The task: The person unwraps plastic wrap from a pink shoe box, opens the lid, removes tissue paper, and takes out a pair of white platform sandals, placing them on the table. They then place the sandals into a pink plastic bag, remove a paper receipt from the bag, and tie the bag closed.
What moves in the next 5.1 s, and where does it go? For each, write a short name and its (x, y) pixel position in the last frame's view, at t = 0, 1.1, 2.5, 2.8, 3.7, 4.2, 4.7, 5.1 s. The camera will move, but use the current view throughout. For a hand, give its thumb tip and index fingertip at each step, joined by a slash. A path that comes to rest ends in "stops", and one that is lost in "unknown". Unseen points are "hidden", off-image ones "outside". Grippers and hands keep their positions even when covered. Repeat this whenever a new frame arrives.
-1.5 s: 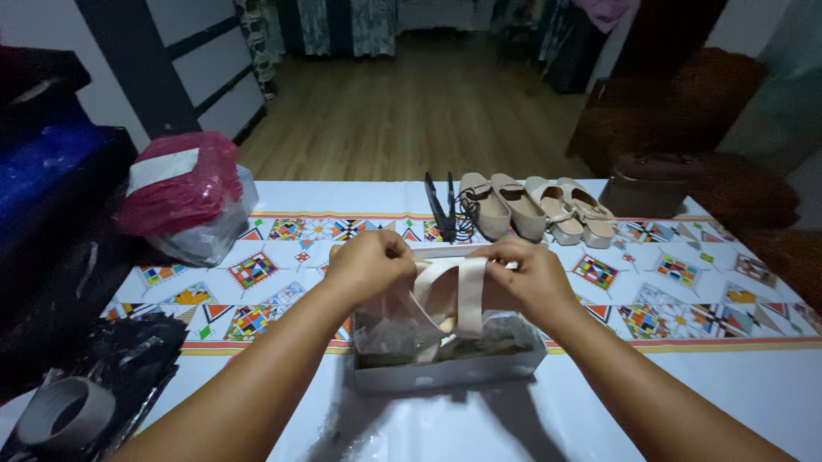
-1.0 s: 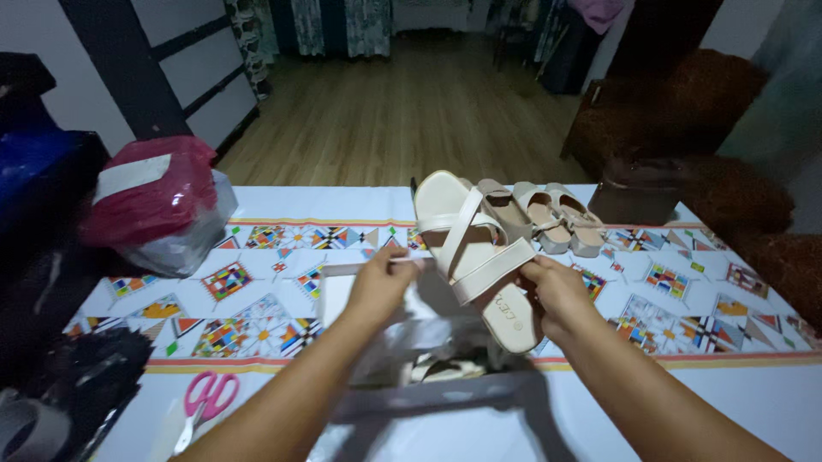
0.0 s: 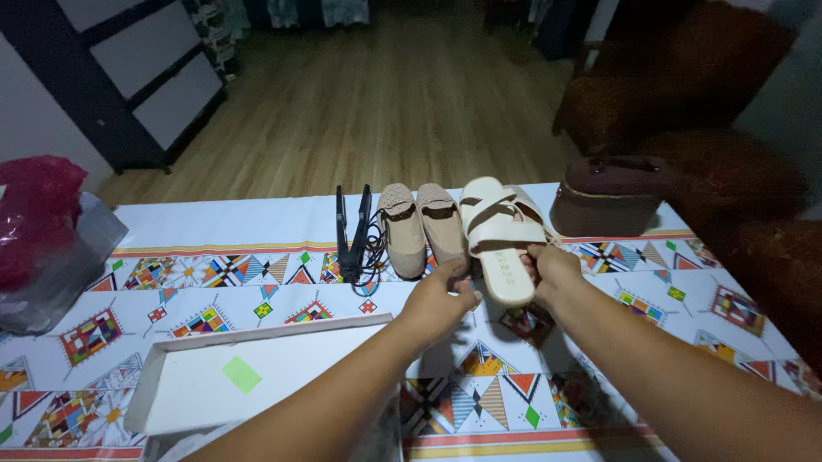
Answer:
white strappy sandal: (498, 239) (491, 218) (487, 224) stops
white strappy sandal: outside outside outside (322, 460) (235, 438) (366, 277) (463, 237) (499, 228)
white tissue paper: outside outside (281, 427) (217, 394) stops
left hand: (481, 291)/(463, 257) (446, 301)/(432, 257) outside/(249, 446) outside/(262, 436) (106, 410)/(117, 405) (337, 283)/(326, 267) (495, 302)/(498, 276) (468, 280)/(448, 268)
right hand: (529, 248)/(524, 250) (477, 258)/(474, 244) outside/(346, 446) (344, 444)/(361, 430) (376, 417)/(370, 410) (353, 366)/(361, 324) (478, 307)/(467, 277) (513, 270)/(506, 252)

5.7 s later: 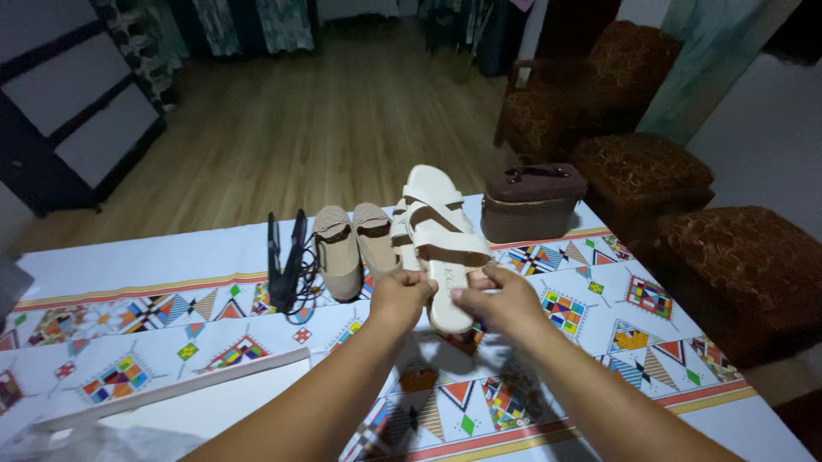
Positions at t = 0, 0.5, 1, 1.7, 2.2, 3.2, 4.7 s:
white strappy sandal: (441, 246) (457, 230) (466, 223) (469, 229) (476, 239) stops
pink PERELLA shoe box: (193, 417) (193, 417) (193, 417) (193, 417) (193, 417) outside outside
white tissue paper: (90, 447) (90, 447) (90, 447) (90, 447) (90, 447) outside hidden
left hand: (435, 283)/(434, 286) (458, 275)/(457, 277) (440, 286)/(418, 247) (381, 315)/(363, 266) (276, 390)/(264, 339) outside outside
right hand: (454, 294)/(475, 273) (459, 297)/(478, 264) (457, 273)/(479, 249) (440, 294)/(452, 258) (300, 378)/(294, 343) (263, 450)/(245, 441) outside/(356, 439)

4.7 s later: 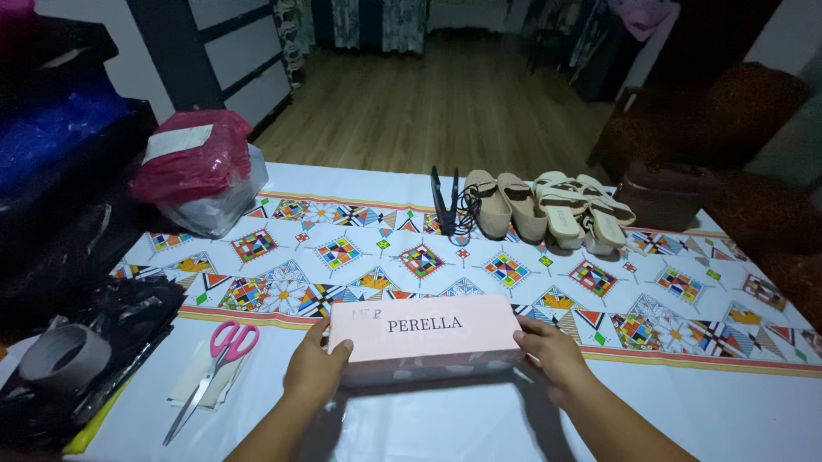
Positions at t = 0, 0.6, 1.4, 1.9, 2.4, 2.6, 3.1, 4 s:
pink PERELLA shoe box: (426, 339) (425, 288) (258, 265) outside outside outside outside outside
left hand: (352, 343)/(326, 316) (322, 301)/(309, 288) (68, 294)/(63, 295) outside outside outside outside outside
right hand: (518, 335)/(514, 321) (534, 287)/(521, 275) (412, 258)/(402, 237) (167, 238)/(171, 212) outside outside outside outside/(27, 202)

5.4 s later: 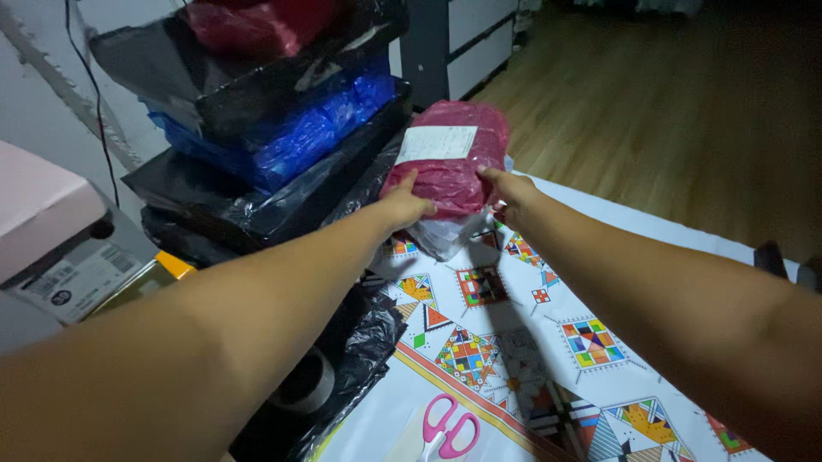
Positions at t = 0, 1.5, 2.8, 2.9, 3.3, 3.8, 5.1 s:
dark pink plastic bag parcel: (447, 160) (510, 358) outside outside outside outside outside
paper receipt: (437, 144) (434, 302) outside outside outside outside outside
left hand: (435, 211)/(410, 167) (549, 335)/(540, 319) outside outside outside outside outside
right hand: (478, 164)/(478, 180) (589, 344)/(576, 339) outside outside outside outside outside

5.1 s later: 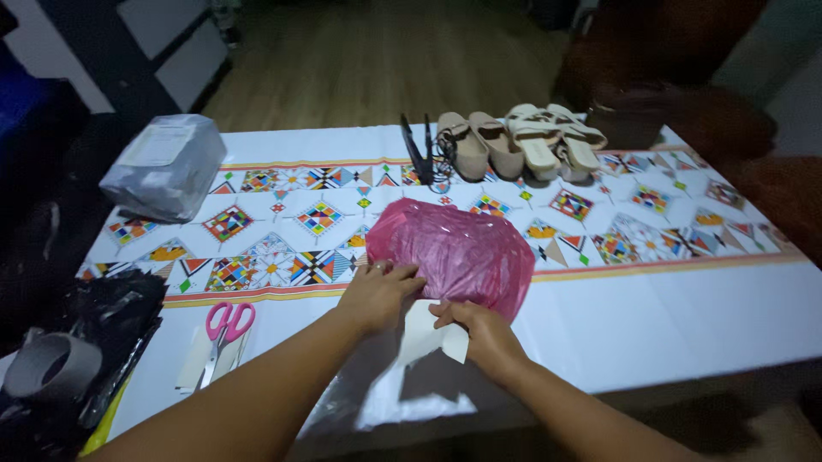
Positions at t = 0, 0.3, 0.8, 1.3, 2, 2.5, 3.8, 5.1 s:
dark pink plastic bag parcel: (452, 257) (447, 252) (432, 268) stops
paper receipt: (433, 334) (452, 330) (430, 264) (408, 284) (394, 314) (389, 315) (355, 211) (346, 223)
left hand: (405, 303)/(421, 279) (398, 296)/(418, 277) (412, 259)/(415, 267) (388, 275)/(388, 282) (381, 243)/(383, 245) (379, 258)/(370, 253) (299, 228)/(313, 231) (277, 229)/(296, 235)
right hand: (440, 343)/(440, 328) (463, 337)/(461, 321) (451, 269)/(444, 270) (427, 228)/(425, 219) (407, 248)/(408, 237) (406, 250)/(403, 249) (422, 201)/(421, 195) (416, 216)/(415, 210)

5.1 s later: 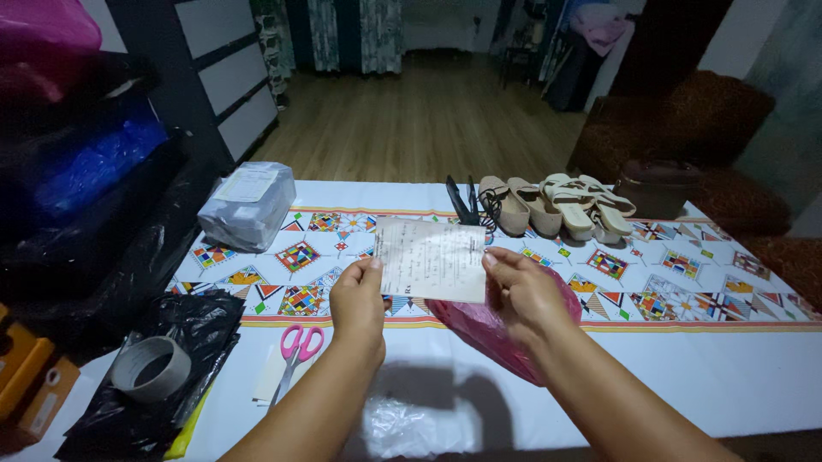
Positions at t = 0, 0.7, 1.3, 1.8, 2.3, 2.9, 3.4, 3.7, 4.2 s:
paper receipt: (430, 261) (412, 278) (393, 307) (359, 322) (355, 351) (331, 378) (338, 333) (314, 334) hidden
pink-handled scissors: (293, 361) (293, 361) (293, 361) (293, 361) (293, 361) (293, 361) (289, 357) (261, 349) (291, 344)
left hand: (375, 260)/(387, 267) (359, 279)/(367, 281) (347, 297)/(354, 299) (339, 312)/(351, 308) (344, 364)/(341, 356) (310, 381)/(304, 373) (283, 386)/(271, 385) (271, 371)/(262, 379) (288, 372)/(272, 376)
right hand: (491, 260)/(488, 255) (464, 286)/(470, 269) (434, 313)/(402, 296) (376, 327)/(373, 321) (369, 357)/(378, 350) (349, 361)/(349, 333) (355, 339)/(353, 334) (330, 345)/(326, 339) (296, 388)/(287, 384)

